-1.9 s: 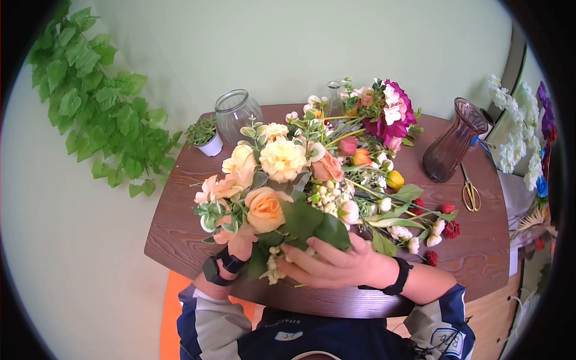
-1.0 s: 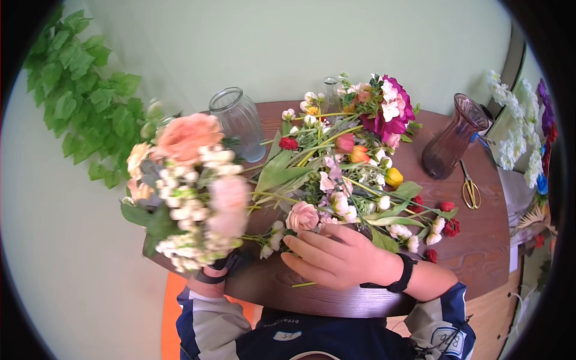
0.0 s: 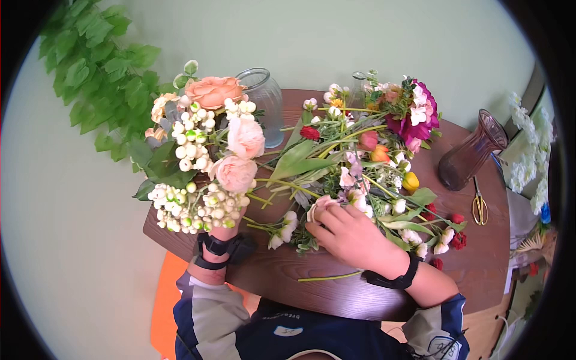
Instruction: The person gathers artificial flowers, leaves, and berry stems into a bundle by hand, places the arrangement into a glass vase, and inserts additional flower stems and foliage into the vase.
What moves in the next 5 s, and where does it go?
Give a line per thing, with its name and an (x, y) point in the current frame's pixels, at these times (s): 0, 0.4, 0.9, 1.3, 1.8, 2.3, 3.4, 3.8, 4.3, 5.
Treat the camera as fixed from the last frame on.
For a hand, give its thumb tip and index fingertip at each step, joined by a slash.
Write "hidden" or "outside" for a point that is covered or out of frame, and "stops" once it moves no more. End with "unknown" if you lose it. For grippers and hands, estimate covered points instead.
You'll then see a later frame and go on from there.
bouquet of peach roses, white berries and leaves: (198, 153) hidden hidden hidden hidden hidden (253, 157) (272, 158) (191, 165) (176, 163)
white rosebud stem with green leaf: hidden (368, 207) (373, 247) (448, 246) (408, 211) (370, 200) hidden hidden hidden hidden
tulip stem with long green leaves: (300, 160) (300, 160) (300, 160) (300, 160) (300, 160) (300, 160) (364, 99) (415, 159) (401, 106) (380, 142)
right hand: (327, 237)/(317, 224) (364, 196)/(369, 174) (355, 200)/(355, 186) (457, 150)/(442, 142) (427, 144)/(428, 134) (415, 185)/(414, 175) (456, 126)/(458, 118) (520, 174)/(524, 158) (482, 126)/(484, 121) (433, 152)/(431, 137)

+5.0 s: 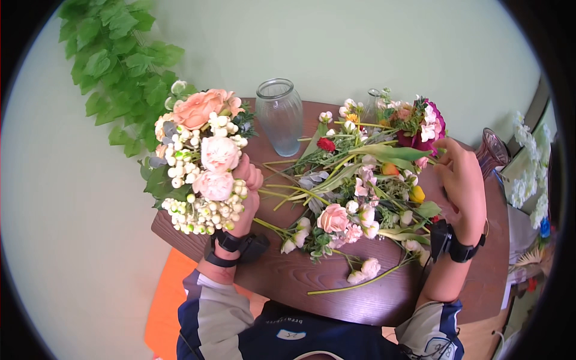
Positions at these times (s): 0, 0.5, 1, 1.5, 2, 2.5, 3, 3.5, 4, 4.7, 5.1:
bouquet of peach roses, white berries and leaves: (200, 162) (211, 159) (222, 157) (228, 161) (227, 162) (229, 159) (229, 159) (229, 159) (226, 158) (215, 165) (241, 171)
tulip stem with long green leaves: (396, 156) (400, 163) (415, 168) (415, 168) hidden hidden hidden hidden hidden hidden hidden
mixed flower bunch with fern leaves: (402, 115) (402, 115) (402, 115) (402, 115) (424, 111) (423, 98) (414, 126) (438, 102) (419, 142) (413, 149) (413, 149)
pink rose bunch with small blossoms: (333, 219) (333, 219) (329, 223) (321, 224) stops
right hand: (440, 166)/(439, 153) (435, 186)/(436, 159) (369, 210)/(359, 191) (372, 171)/(361, 148) (425, 135)/(423, 123) (499, 133)/(500, 124) (458, 128)/(459, 121) (500, 150)/(504, 154) (456, 150)/(447, 142) (412, 227)/(413, 203) (390, 266)/(384, 242)

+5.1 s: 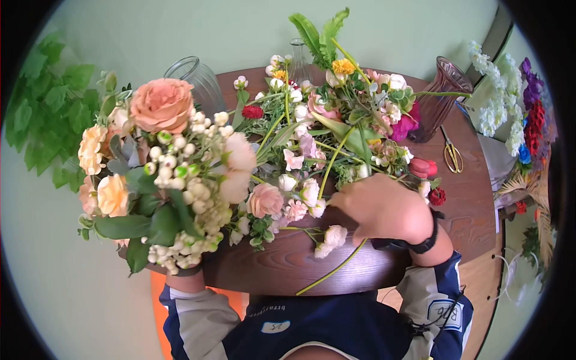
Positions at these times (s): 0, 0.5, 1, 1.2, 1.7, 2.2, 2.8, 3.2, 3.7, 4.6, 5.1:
bouquet of peach roses, white berries and leaves: (164, 173) (191, 169) (200, 177) (210, 180) (233, 193) (250, 217) (254, 218) (276, 233) (301, 241) (289, 250) (278, 245)
pale pink peony stem with three blooms: (330, 240) (328, 226) (428, 207) (474, 128) (495, 93) (450, 119) (359, 111) (527, 136) (526, 244) (367, 289) (351, 269)
left hand: (192, 168)/(191, 188) (176, 177)/(174, 193) (145, 185)/(143, 197) (152, 187)/(149, 197) (187, 180)/(178, 185) (211, 186)/(202, 186) (234, 196)/(226, 191) (254, 204)/(241, 200) (261, 206)/(253, 186) (253, 218)/(241, 199) (248, 203)/(238, 197)
right hand: (359, 231)/(344, 206) (337, 218)/(330, 208) (434, 174)/(409, 161) (515, 149)/(463, 111) (500, 201)/(490, 107) (407, 132)/(433, 119) (347, 139)/(342, 106) (521, 131)/(533, 105) (506, 197)/(498, 190) (284, 235)/(268, 219) (291, 228)/(286, 221)

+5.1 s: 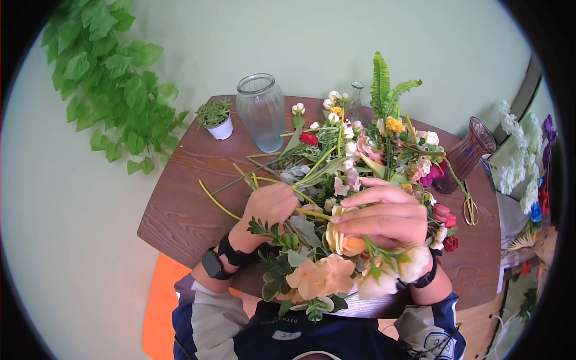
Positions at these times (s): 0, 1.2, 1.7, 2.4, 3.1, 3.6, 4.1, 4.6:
bouquet of peach roses, white berries and leaves: (315, 256) (304, 257) (232, 166) (197, 160) hidden hidden (141, 103) hidden
clear ribbed glass vase: (261, 112) (261, 112) (261, 112) (261, 112) (257, 109) (310, 152) (345, 271) (361, 241)
pale pink peony stem with three blooms: (392, 268) (346, 262) (178, 132) (141, 139) hidden hidden hidden hidden
left hand: (297, 215)/(290, 208) (305, 227)/(290, 214) (261, 206)/(268, 185) (206, 189)/(215, 170) unknown
right hand: (347, 235)/(345, 229) (340, 259)/(320, 237) (354, 198)/(354, 163) (317, 227)/(302, 214) (255, 118)/(259, 104) (322, 231)/(366, 192) (360, 313)/(360, 299) (371, 281)/(378, 260)

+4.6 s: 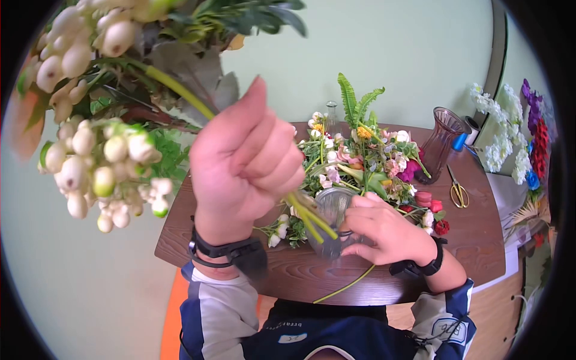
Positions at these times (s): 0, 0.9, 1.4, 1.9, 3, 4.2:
bouquet of peach roses, white berries and leaves: (121, 90) (326, 154) (335, 164) (332, 177) (331, 199) (331, 198)
clear ribbed glass vase: (335, 223) (334, 244) (334, 244) (334, 244) (334, 244) hidden
pale pink peony stem with three blooms: hidden (286, 78) (296, 91) (289, 119) (285, 139) (282, 155)
left hand: (244, 75)/(223, 166) (307, 205)/(318, 187) (297, 212)/(313, 198) (317, 224)/(333, 202) (258, 238)/(266, 221) (207, 170)/(244, 118)
right hand: (348, 255)/(348, 234) (341, 196)/(342, 184) (347, 196)/(343, 179) (340, 209)/(341, 179) (371, 249)/(371, 206) (367, 302)/(394, 302)

